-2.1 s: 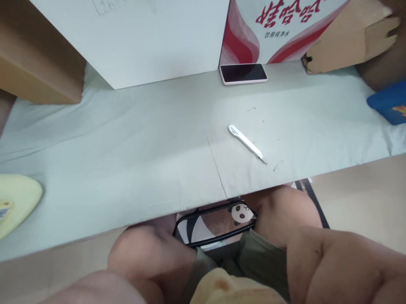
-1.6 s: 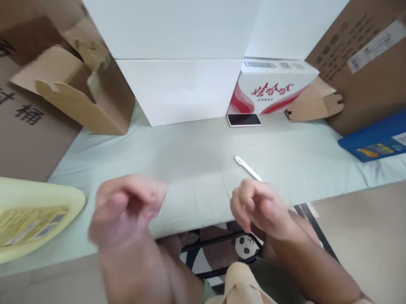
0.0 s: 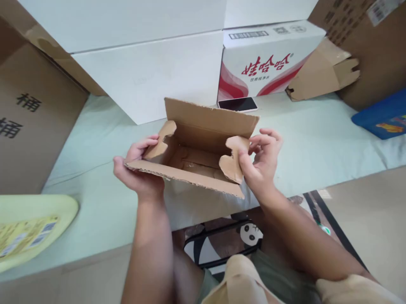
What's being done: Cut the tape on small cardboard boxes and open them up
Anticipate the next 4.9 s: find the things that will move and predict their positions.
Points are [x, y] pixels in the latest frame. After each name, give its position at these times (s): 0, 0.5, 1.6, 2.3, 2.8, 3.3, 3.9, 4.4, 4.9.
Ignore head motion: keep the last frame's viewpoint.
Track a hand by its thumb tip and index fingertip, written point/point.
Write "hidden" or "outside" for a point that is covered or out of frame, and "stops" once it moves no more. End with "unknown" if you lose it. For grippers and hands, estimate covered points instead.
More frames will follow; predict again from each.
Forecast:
small brown cardboard box: [200, 152] [194, 151] [198, 160] [200, 157] [177, 140] [195, 133] [184, 157] [188, 158] [209, 166]
white utility knife: hidden hidden hidden hidden hidden hidden hidden [240, 153] [279, 167]
left hand: [93, 154]/[152, 146] [98, 153]/[158, 149] [156, 147]/[162, 147] [151, 151]/[156, 145] [119, 155]/[120, 148] [175, 156]/[189, 177] unknown
right hand: [239, 151]/[247, 142] [237, 151]/[243, 131] [246, 166]/[240, 156] [245, 154]/[240, 138] [239, 155]/[223, 136] [239, 160]/[219, 145] [225, 163]/[219, 159] [238, 151]/[240, 150] [246, 173]/[252, 179]

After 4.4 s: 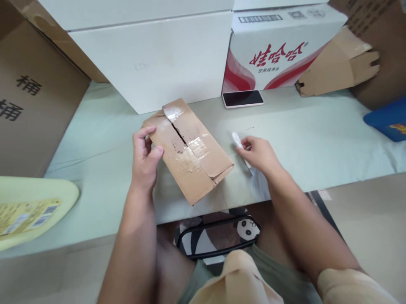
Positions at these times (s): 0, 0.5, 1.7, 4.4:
small brown cardboard box: [189, 151] [206, 160] [215, 169] [194, 141]
white utility knife: [242, 149] [271, 165] [236, 153] hidden
left hand: [165, 149]/[154, 132] [181, 156]/[173, 135] [194, 162]/[186, 133] unknown
right hand: [240, 146]/[242, 145] [249, 164]/[254, 171] [231, 156]/[219, 150] [233, 136]/[228, 127]

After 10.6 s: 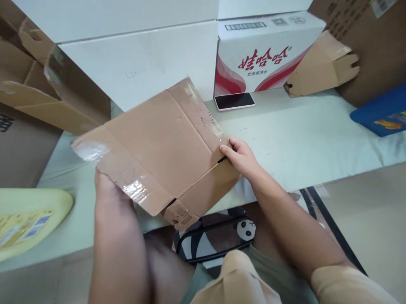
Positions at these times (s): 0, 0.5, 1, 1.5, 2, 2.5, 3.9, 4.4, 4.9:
small brown cardboard box: [164, 152] [165, 145] [153, 135] [391, 94] [338, 52] [313, 74] stops
small brown cardboard box: [54, 91] [54, 91] [54, 91] [54, 91] [54, 91] [54, 91] [54, 91] [59, 104] [145, 165]
left hand: [118, 144]/[121, 146] [130, 146]/[124, 141] [106, 143]/[108, 141] [110, 148]/[117, 143] [117, 148]/[133, 143] [114, 148]/[130, 144] [60, 173]/[73, 172] [50, 174]/[63, 173] [14, 174]/[45, 160]
right hand: [218, 147]/[224, 150] [225, 139]/[229, 137] [203, 164]/[206, 161] [344, 140]/[345, 143] [330, 94]/[332, 85] [296, 107]/[298, 100] [93, 122]/[73, 107] [71, 126]/[59, 120] [177, 148]/[198, 158]

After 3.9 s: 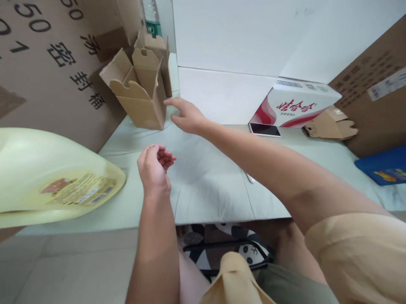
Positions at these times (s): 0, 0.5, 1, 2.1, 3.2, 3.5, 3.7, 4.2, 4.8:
small brown cardboard box: [140, 93] [141, 97] [209, 159] [227, 158] [229, 159] [229, 159] [228, 159] [206, 127] [233, 158]
left hand: [159, 147]/[162, 150] [149, 146]/[151, 149] [149, 139]/[154, 136] unknown
right hand: [173, 117]/[161, 103] [153, 116]/[143, 109] [260, 149]/[268, 160] [273, 158]/[269, 152] [276, 163]/[265, 157] [273, 163]/[265, 156] [273, 164]/[267, 152] [259, 171]/[246, 151] [278, 162]/[264, 156]

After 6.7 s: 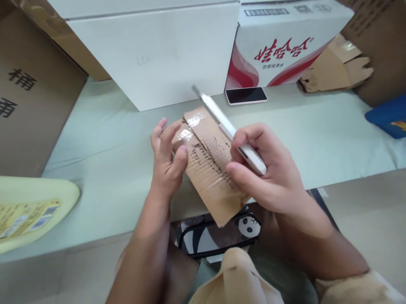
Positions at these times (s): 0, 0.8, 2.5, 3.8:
white utility knife: [231, 133] [221, 156] [230, 166] [233, 137]
left hand: [186, 149]/[179, 126] [183, 147]/[188, 138] [170, 143]/[163, 123] unknown
right hand: [227, 158]/[234, 147] [223, 165]/[208, 152] [240, 177]/[222, 167] [229, 144]/[226, 145]

